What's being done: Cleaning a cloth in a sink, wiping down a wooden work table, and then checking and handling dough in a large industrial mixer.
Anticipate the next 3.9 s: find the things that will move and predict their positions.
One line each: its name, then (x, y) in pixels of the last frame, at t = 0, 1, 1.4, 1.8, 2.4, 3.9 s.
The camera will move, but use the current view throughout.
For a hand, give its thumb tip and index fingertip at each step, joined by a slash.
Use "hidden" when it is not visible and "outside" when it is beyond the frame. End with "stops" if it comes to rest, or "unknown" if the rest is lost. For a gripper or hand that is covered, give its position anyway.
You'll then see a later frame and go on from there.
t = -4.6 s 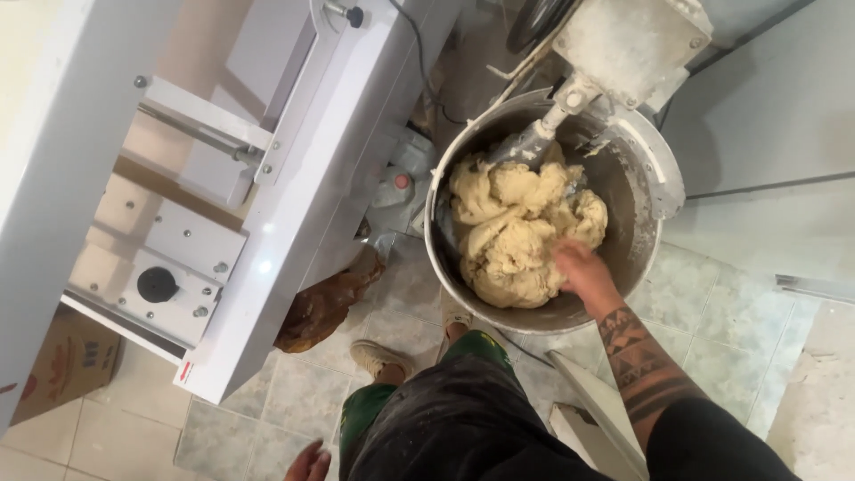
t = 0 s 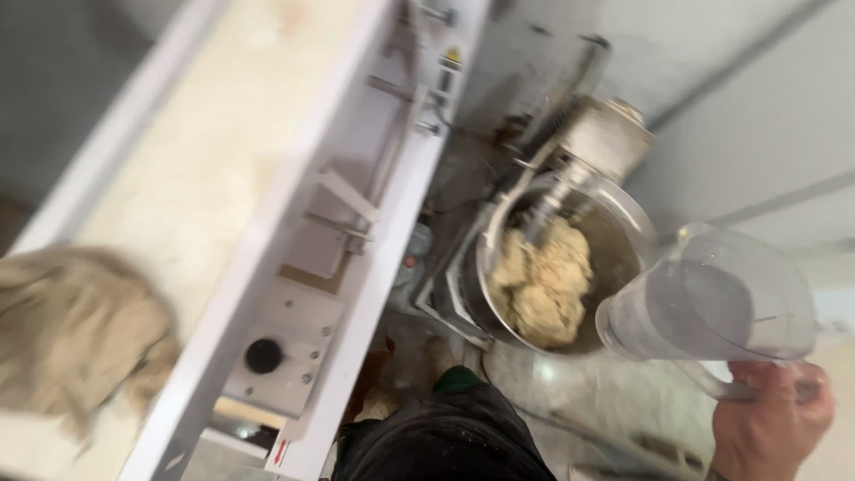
clear plastic pitcher: (708, 307) (200, 42) (198, 48) (198, 48) hidden hidden
beige cloth: (77, 334) (77, 334) (29, 339) (173, 407) outside (83, 327)
right hand: (773, 365)/(756, 371) (252, 22)/(298, 41) (346, 129)/(337, 109) (342, 245)/(274, 242) outside (81, 390)/(43, 374)

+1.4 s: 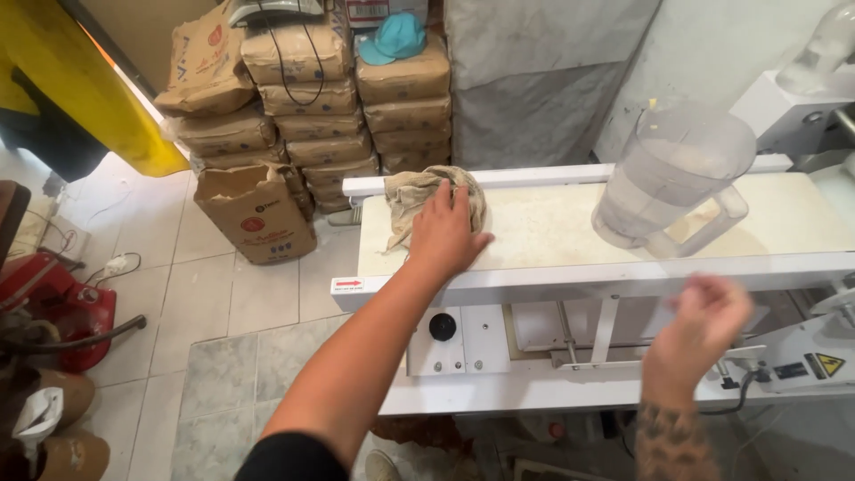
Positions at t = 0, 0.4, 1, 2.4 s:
beige cloth: (430, 203) (435, 285) (203, 398) (463, 220)
left hand: (491, 235)/(460, 187) (426, 311)/(427, 275) (137, 371)/(187, 371) (192, 391)/(202, 377)
right hand: (692, 295)/(703, 281) (606, 335)/(567, 290) (216, 420)/(156, 420) (432, 237)/(437, 218)

